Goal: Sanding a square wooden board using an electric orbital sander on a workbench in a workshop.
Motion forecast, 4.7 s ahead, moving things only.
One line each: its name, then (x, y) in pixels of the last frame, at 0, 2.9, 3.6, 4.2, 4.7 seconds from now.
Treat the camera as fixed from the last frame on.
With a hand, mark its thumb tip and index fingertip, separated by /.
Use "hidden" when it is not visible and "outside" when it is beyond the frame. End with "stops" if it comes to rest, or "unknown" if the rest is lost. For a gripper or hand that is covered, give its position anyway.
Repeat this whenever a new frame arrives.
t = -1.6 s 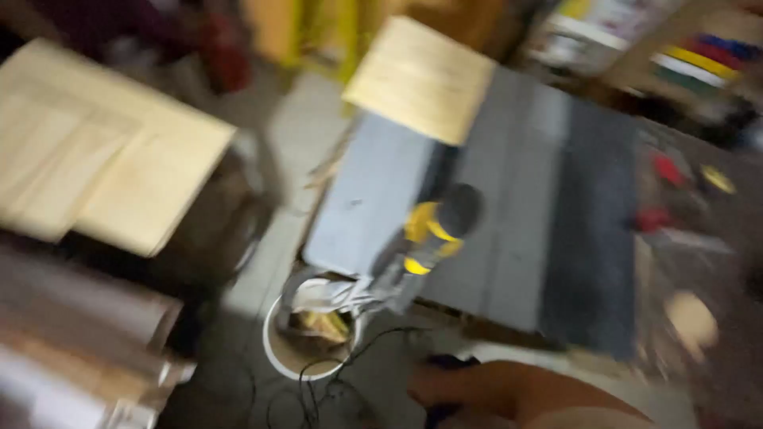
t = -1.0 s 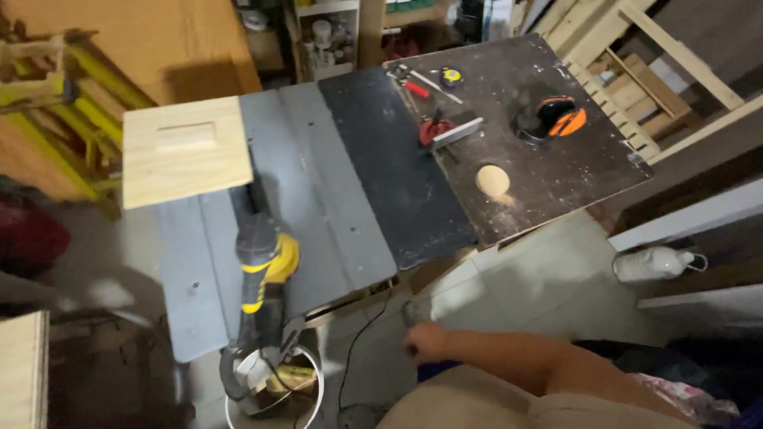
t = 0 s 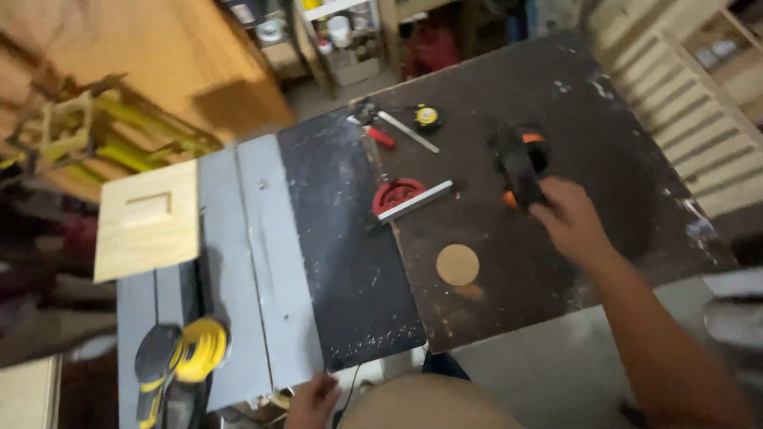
yellow and black orbital sander: (176, 355) (176, 355) (201, 356) (187, 356) (189, 357)
small rectangular wooden block: (148, 209) (148, 209) (155, 213) (304, 194) (327, 204)
right hand: (535, 208)/(528, 192) (295, 283)/(263, 256) (180, 228)/(174, 197) (304, 219)/(306, 193) (181, 276)/(212, 239)

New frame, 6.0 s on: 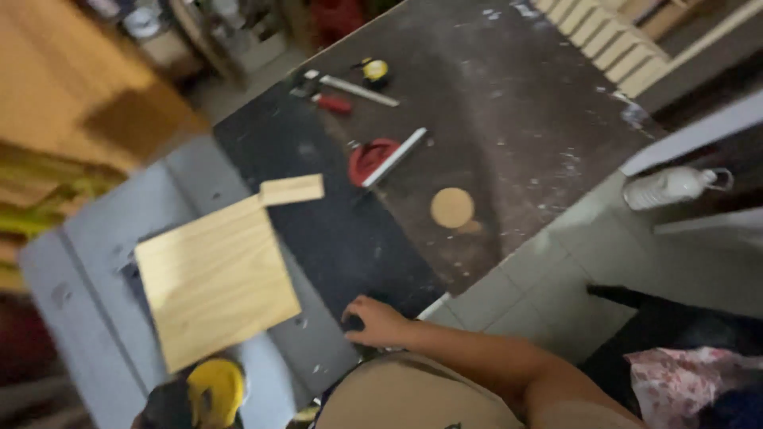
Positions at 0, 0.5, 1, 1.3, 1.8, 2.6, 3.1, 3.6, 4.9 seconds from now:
yellow and black orbital sander: (194, 399) (194, 399) (194, 399) outside outside outside (242, 400) (266, 394) (243, 406)
square wooden board: (218, 284) (218, 284) (218, 284) (218, 284) (222, 278) (257, 327) stops
right hand: (345, 337)/(345, 321) (409, 312)/(409, 307) (378, 324)/(377, 313) (335, 317)/(335, 298) (231, 274)/(214, 215) (270, 338)/(254, 310) (268, 408)/(255, 366) (284, 412)/(272, 364) (261, 418)/(252, 382)

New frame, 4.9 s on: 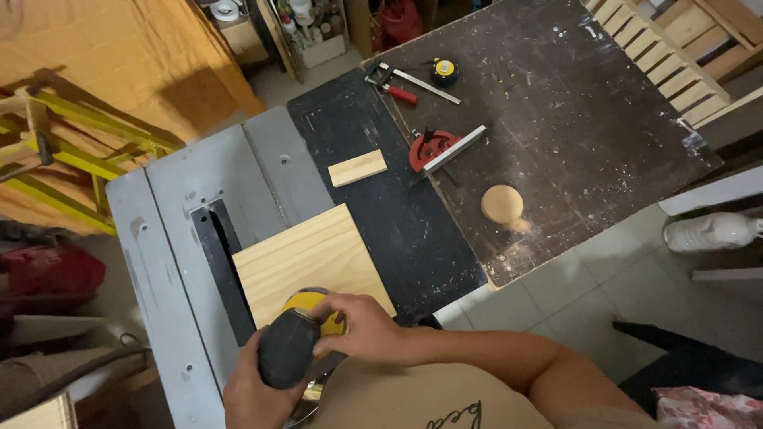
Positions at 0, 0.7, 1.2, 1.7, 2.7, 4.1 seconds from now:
yellow and black orbital sander: (298, 337) (307, 330) (317, 325) (327, 320) (323, 328) (321, 329)
left hand: (312, 376)/(262, 328) (316, 368)/(272, 319) (335, 356)/(279, 314) (333, 357)/(288, 301) (340, 359)/(285, 310) (339, 359)/(287, 311)
right hand: (314, 350)/(308, 318) (322, 342)/(319, 309) (329, 336)/(329, 303) (338, 332)/(340, 301) (335, 337)/(334, 307) (334, 338)/(335, 304)

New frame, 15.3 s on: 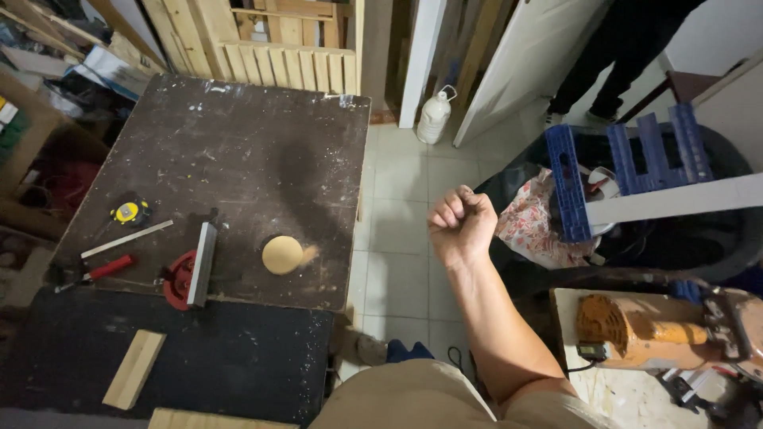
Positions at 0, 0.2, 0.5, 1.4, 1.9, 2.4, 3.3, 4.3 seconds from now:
right hand: (465, 196)/(472, 203) (448, 201)/(456, 205) (359, 244)/(373, 244) outside outside outside outside outside/(222, 427)

